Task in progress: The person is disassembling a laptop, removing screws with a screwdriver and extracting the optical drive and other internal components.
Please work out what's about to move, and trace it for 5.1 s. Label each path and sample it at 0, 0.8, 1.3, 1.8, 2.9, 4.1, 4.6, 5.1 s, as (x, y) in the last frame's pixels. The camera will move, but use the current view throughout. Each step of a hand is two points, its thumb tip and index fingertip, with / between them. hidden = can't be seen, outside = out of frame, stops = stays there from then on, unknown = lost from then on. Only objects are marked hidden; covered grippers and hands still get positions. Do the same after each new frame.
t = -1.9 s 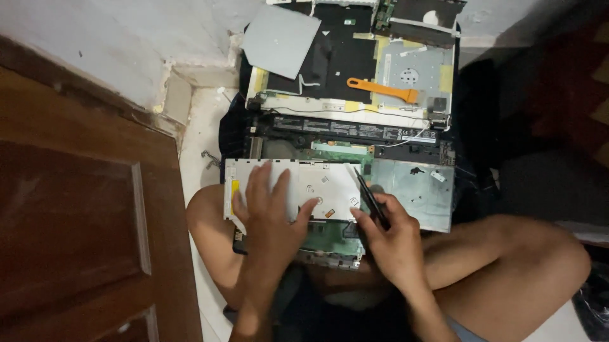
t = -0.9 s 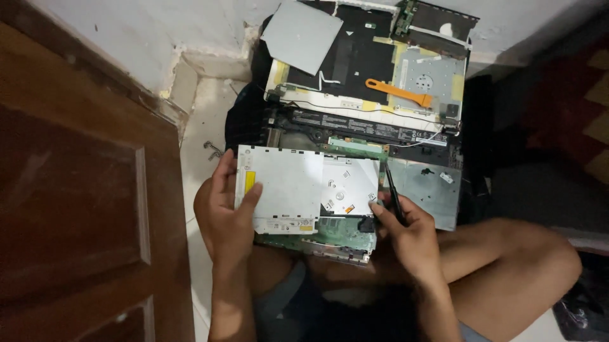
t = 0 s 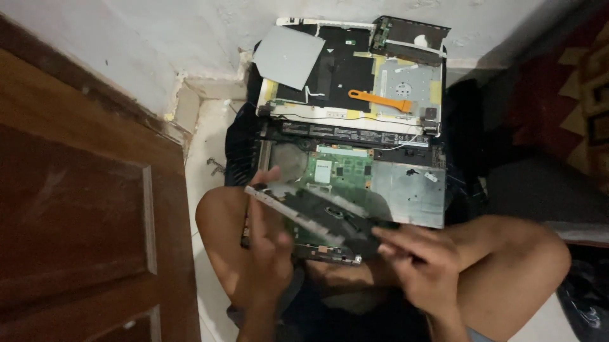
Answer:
slim optical drive: (319, 216) (320, 227) (334, 226) (300, 203) (338, 195) stops
black precision screwdriver: (404, 249) (368, 293) (381, 274) (375, 269) (377, 199) (459, 245) (566, 215) (504, 170)
left hand: (277, 214)/(271, 173) (249, 207)/(273, 179) (269, 215)/(293, 187) (256, 191)/(255, 174) (314, 191)/(303, 188) (565, 341)/(564, 301) (279, 165)/(283, 146) (264, 60)/(254, 64)
right hand: (388, 244)/(378, 228) (339, 285)/(357, 273) (346, 277)/(381, 268) (356, 264)/(370, 273) (369, 204)/(375, 203) (456, 243)/(465, 234) (542, 201)/(544, 211) (496, 167)/(494, 181)

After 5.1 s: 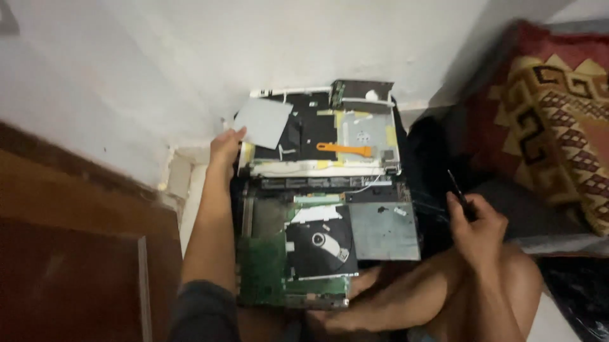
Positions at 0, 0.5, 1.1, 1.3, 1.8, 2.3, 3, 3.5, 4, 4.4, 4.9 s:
silver metal drive cover plate: (262, 123) (242, 107) (393, 327) (376, 271) (317, 246) (317, 244) (317, 240) (313, 242) stops
black precision screwdriver: (462, 198) (475, 196) (473, 311) (444, 289) (355, 275) (348, 271) (349, 271) (342, 270) (342, 269) (340, 272) (343, 275)
left hand: (244, 129)/(237, 132) (218, 130)/(212, 131) (332, 328)/(339, 317) (298, 303)/(296, 279) (299, 269)/(279, 242) (308, 275)/(280, 248) (303, 281)/(283, 258) (293, 281)/(278, 261) (279, 284)/(264, 261) (271, 290)/(266, 263) (273, 288)/(263, 261)
right hand: (454, 195)/(457, 208) (465, 196)/(464, 212) (431, 300)/(430, 304) (408, 281)/(413, 284) (341, 270)/(351, 262) (342, 270)/(352, 253) (343, 273)/(352, 251) (338, 279)/(349, 252) (339, 280)/(347, 253) stops

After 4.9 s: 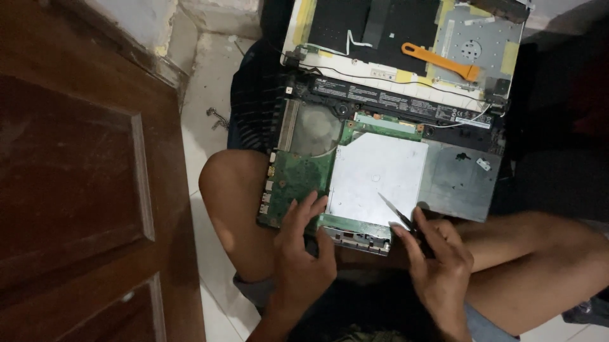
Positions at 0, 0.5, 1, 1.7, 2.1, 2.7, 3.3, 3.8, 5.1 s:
silver metal drive cover plate: (376, 181) (377, 180) (378, 182) (294, 203) (301, 215) (452, 183) (489, 182) (458, 222) (455, 225)
black precision screwdriver: (413, 229) (415, 226) (409, 207) (456, 114) (431, 90) (478, 104) (577, 133) stops
left hand: (323, 225)/(315, 191) (332, 215)/(322, 182) (364, 194)/(338, 174) (272, 215)/(251, 188) (275, 231)/(255, 199) (344, 190)/(396, 157) (423, 181)/(496, 148) (374, 185)/(453, 177) (311, 159)/(363, 154)
right hand: (396, 233)/(418, 206) (400, 232)/(424, 201) (393, 214)/(417, 190) (450, 123)/(443, 99) (428, 99)/(421, 74) (548, 182)/outside (515, 180)/(582, 101) (439, 296)/(551, 186) outside

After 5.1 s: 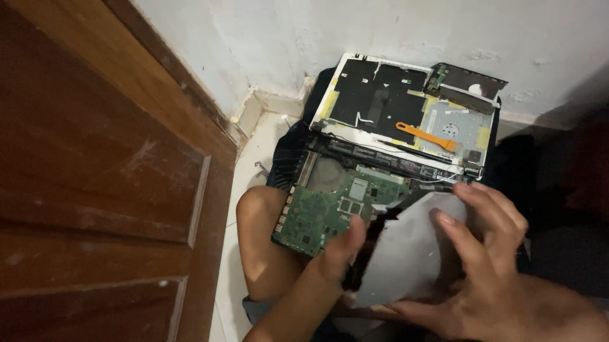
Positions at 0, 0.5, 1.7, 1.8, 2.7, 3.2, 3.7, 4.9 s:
slim optical drive: (379, 233) (383, 216) hidden hidden (383, 240) (366, 235) hidden (428, 247)
silver metal drive cover plate: (409, 249) (406, 245) (406, 249) (406, 248) (397, 237) (369, 202) (372, 184) (432, 253)
left hand: (317, 200)/(360, 204) (350, 208)/(409, 213) (366, 231)/(418, 235) (366, 233)/(416, 236) (404, 266)/(421, 201) (379, 219)/(394, 211) (365, 198)/(369, 207) (398, 244)/(401, 234)
right hand: (383, 301)/(443, 217) (380, 297)/(430, 215) (371, 298)/(416, 221) (371, 295)/(413, 219) (370, 280)/(403, 219) (394, 253)/(388, 252) (369, 235)/(375, 237) (470, 266)/(453, 245)

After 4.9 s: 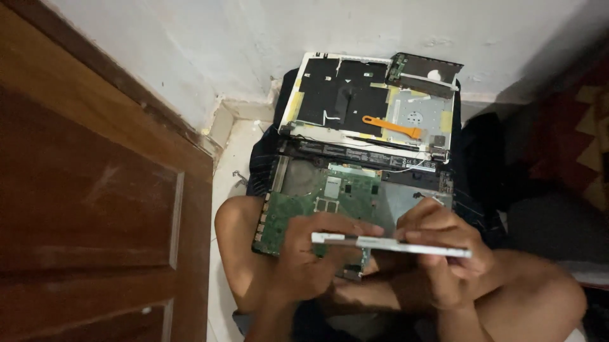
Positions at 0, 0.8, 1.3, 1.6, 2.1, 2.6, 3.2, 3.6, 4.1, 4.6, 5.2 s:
slim optical drive: (388, 243) (389, 256) (417, 262) (422, 264) (413, 249) hidden hidden hidden hidden hidden hidden
silver metal drive cover plate: (392, 249) (392, 264) (421, 271) (426, 272) (415, 252) (344, 220) (365, 186) (369, 188) (380, 179) (395, 177) (293, 207)
left hand: (358, 245)/(362, 234) (340, 257)/(367, 243) (399, 287)/(390, 251) (401, 285)/(406, 261) (385, 257)/(392, 247) (299, 195)/(310, 204) (338, 207)/(351, 204) (332, 206)/(348, 215) (359, 225)/(359, 226) (374, 225)/(368, 237) (268, 210)/(257, 191)
right hand: (429, 257)/(412, 237) (434, 268)/(415, 255) (471, 258)/(453, 253) (476, 261)/(462, 260) (435, 243)/(429, 242) (364, 230)/(365, 227) (393, 193)/(384, 171) (416, 198)/(393, 183) (423, 194)/(400, 178) (421, 196)/(413, 173) (344, 219)/(337, 222)

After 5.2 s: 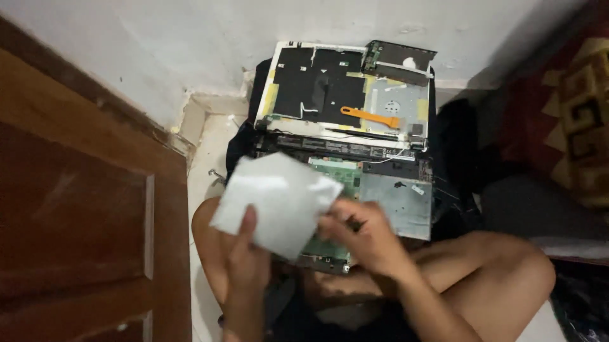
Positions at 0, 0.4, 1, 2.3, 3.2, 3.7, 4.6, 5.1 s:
silver metal drive cover plate: (276, 204) (219, 226) (244, 247) (308, 227) (296, 235) (322, 247) (335, 259) (328, 256)
black precision screwdriver: (364, 133) (364, 133) (347, 137) (457, 245) (424, 245) (363, 269) (355, 276) (347, 277)
left hand: (250, 209)/(237, 189) (192, 234)/(189, 215) (218, 249)/(219, 232) (290, 213)/(284, 200) (278, 225)/(245, 206) (301, 245)/(316, 234) (316, 253)/(323, 252) (306, 251)/(314, 249)
right hand: (330, 213)/(323, 217) (390, 142)/(387, 142) (342, 134)/(346, 128) (453, 259)/(461, 236) (421, 251)/(420, 239) (377, 281)/(375, 272) (371, 291)/(370, 280) (357, 289)/(361, 278)

